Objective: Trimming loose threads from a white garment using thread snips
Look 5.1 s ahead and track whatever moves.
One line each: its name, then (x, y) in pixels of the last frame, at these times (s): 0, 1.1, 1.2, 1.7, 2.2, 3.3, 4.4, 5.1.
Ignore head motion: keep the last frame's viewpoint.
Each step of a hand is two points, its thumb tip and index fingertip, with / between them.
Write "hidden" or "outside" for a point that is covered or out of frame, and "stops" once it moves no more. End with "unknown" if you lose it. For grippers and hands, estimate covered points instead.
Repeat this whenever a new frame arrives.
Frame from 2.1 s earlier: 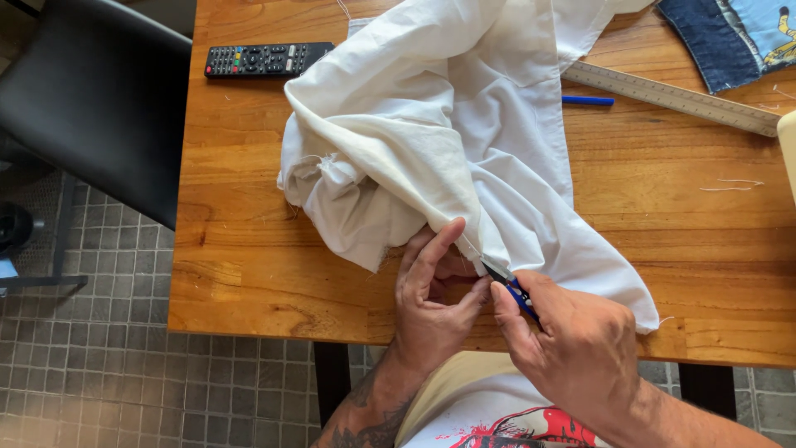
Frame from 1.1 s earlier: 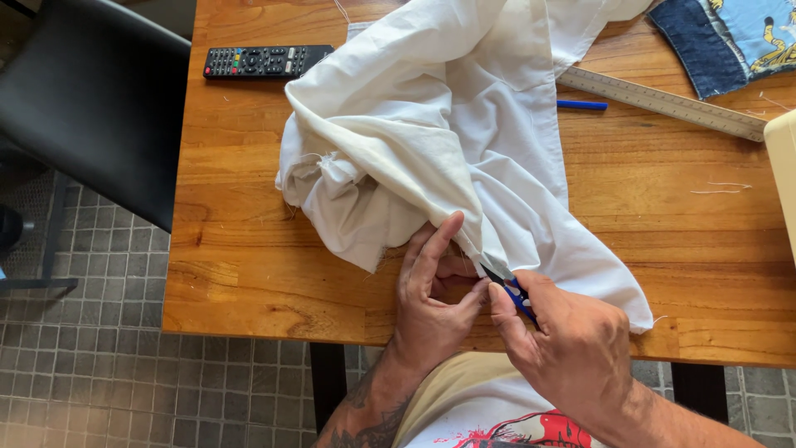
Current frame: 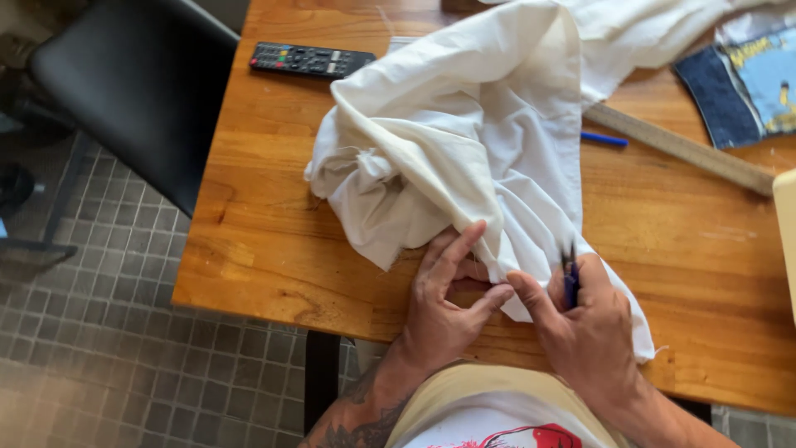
white garment with frayed edges: (470, 162) (463, 159) (462, 162) (462, 157) stops
blue thread snips: (571, 276) (542, 298) (537, 303) (544, 288) (523, 283) stops
left hand: (509, 288)/(480, 225) (494, 260)/(489, 233) (496, 264)/(489, 231) (502, 262)/(490, 224) (492, 267)/(482, 226) (487, 269)/(481, 223) (489, 274)/(476, 219) (491, 274)/(477, 220)
right hand: (519, 279)/(567, 301) (504, 294)/(520, 289) (503, 300)/(522, 296) (534, 306)/(535, 255) (514, 297)/(529, 274) (507, 292)/(520, 280) stops

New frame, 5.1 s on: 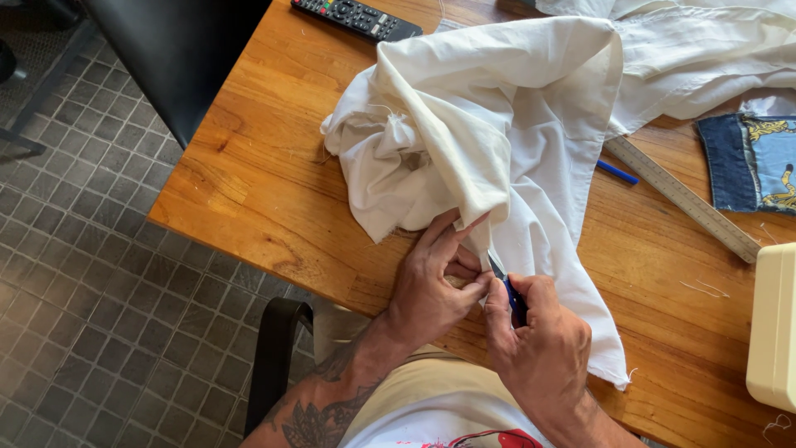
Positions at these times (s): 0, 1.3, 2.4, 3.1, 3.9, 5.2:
blue thread snips: (509, 289) (511, 283) (535, 282) (530, 326) (547, 354) (545, 344)
left hand: (483, 273)/(487, 215) (486, 276)/(490, 218) (489, 276)/(487, 216) (473, 212)/(476, 172) (488, 288)/(507, 259) (507, 256)/(498, 223)
right hand: (495, 288)/(513, 288) (498, 283)/(516, 283) (502, 272)/(536, 295) (497, 292)/(526, 330) (499, 301)/(538, 349) (511, 292)/(541, 343)

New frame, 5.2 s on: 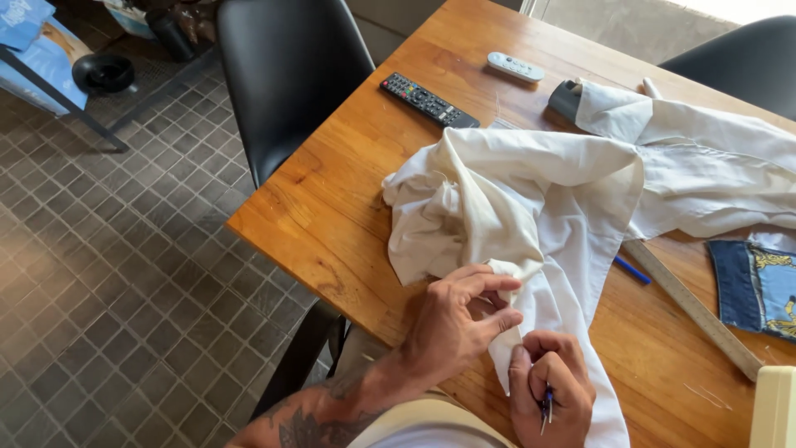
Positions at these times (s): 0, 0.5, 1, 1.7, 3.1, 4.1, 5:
blue thread snips: (547, 402) (540, 415) (548, 365) (516, 364) (517, 367) stops
left hand: (524, 316)/(520, 286) (520, 331)/(528, 307) (518, 338)/(518, 298) (497, 335)/(514, 304) (495, 340)/(515, 306) (501, 343)/(512, 297) (501, 344)/(509, 293)
right hand: (523, 349)/(544, 400) (526, 359)/(545, 407) (530, 372)/(554, 361) (504, 365)/(522, 359) (506, 359)/(522, 366) stops

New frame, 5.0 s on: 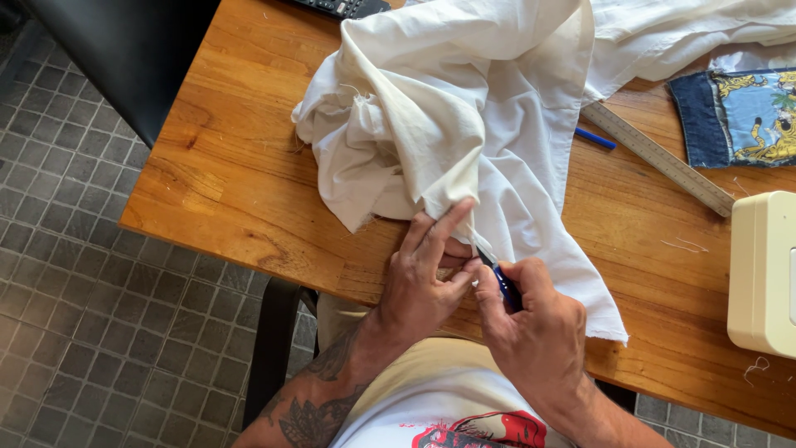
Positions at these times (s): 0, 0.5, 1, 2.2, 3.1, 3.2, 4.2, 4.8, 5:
white garment with frayed edges: (460, 124) (461, 124) (459, 128) (439, 143) (436, 146) (435, 147) (452, 154) stops
blue thread snips: (500, 277) (527, 266) (506, 287) (519, 324) (486, 291) (480, 294) (472, 304) (473, 296) (474, 297)
left hand: (473, 261)/(467, 206) (483, 261)/(470, 205) (438, 184)/(418, 160) (456, 249)/(465, 215) (466, 250)/(439, 197) (472, 256)/(443, 199) (464, 264)/(436, 218) (456, 261)/(437, 219) (456, 262)/(435, 221)
right hand: (481, 273)/(504, 280) (484, 246)/(513, 268) (480, 275)/(514, 287) (491, 289)/(531, 316) (483, 305)/(463, 319) (478, 306)/(456, 323) (475, 284)/(454, 322) (476, 275)/(462, 315) (476, 276)/(463, 316)

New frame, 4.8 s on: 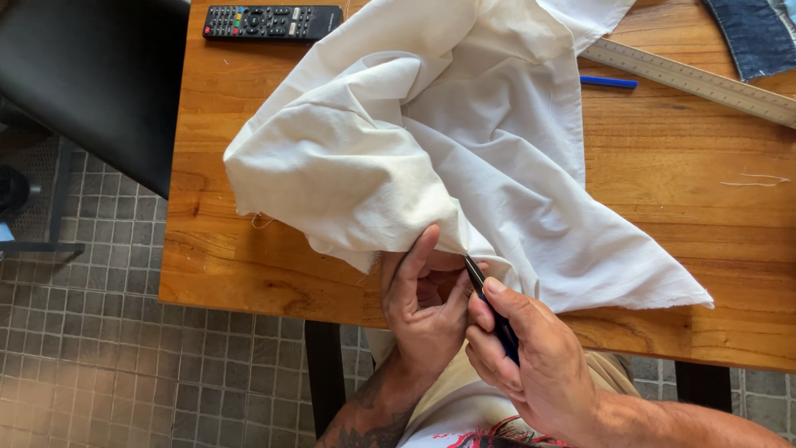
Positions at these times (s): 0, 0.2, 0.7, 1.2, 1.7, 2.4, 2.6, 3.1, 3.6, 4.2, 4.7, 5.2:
white garment with frayed edges: (435, 156) (436, 156) (434, 155) (438, 153) (431, 145) (395, 75) (372, 66) (401, 57) (337, 5) (358, 36) (374, 47) (393, 66)
blue thread snips: (493, 306) (493, 307) (492, 305) (494, 301) (538, 262) (550, 124) (525, 70) (566, 60) (603, 6) (574, 23) outside (569, 7)
left hand: (468, 268)/(433, 234) (469, 269)/(432, 235) (472, 270)/(423, 229) (469, 269)/(426, 237) (485, 273)/(420, 228) (465, 100)/(480, 80) (466, 3)/outside outside (226, 21)/outside (437, 31)/(424, 13) (444, 110)/(441, 62) (461, 114)/(472, 57)
right hand: (490, 282)/(485, 329) (491, 283)/(486, 329) (491, 284)/(487, 328) (490, 278)/(487, 321) (491, 267)/(518, 265) (513, 124)/(533, 149) (489, 78)/(508, 88) (535, 89)/(580, 92) (576, 26)/outside (540, 43)/(572, 68) outside (518, 6)/outside

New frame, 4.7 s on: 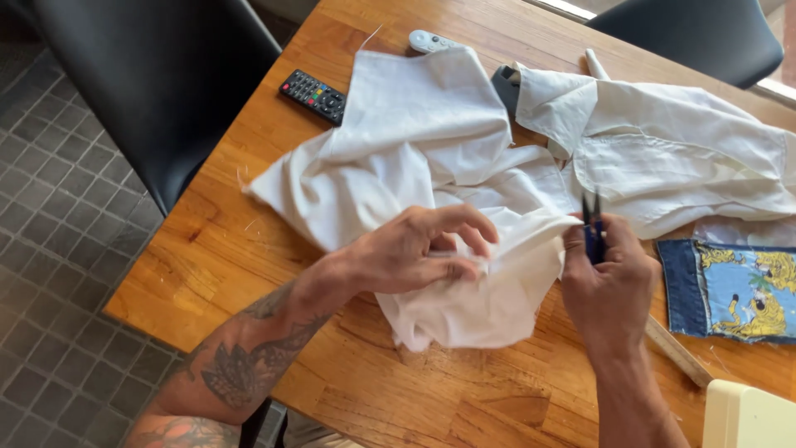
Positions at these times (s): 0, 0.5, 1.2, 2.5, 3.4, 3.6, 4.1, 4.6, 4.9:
white garment with frayed edges: (435, 193) (443, 213) (450, 210) (449, 214) (446, 220) (445, 224) (440, 221) (429, 206) (446, 217)
blue thread snips: (595, 231) (588, 245) (502, 299) hidden (530, 284) (545, 273) (559, 280) (553, 253) (576, 264)
left hand: (476, 278)/(489, 244) (483, 279)/(509, 243) (477, 274)/(498, 247) (469, 278)/(501, 226) (452, 278)/(496, 263) (468, 272)/(488, 257) (454, 217)/(459, 221) (406, 200)/(450, 173) (421, 167)/(471, 254)
right hand: (575, 227)/(575, 223) (555, 225)/(572, 215) (507, 294)/(503, 336) (504, 295)/(495, 323) (493, 273)/(519, 237) (521, 258)/(520, 268) (527, 253)/(551, 264) (552, 254)/(574, 255) (583, 267)/(602, 255)

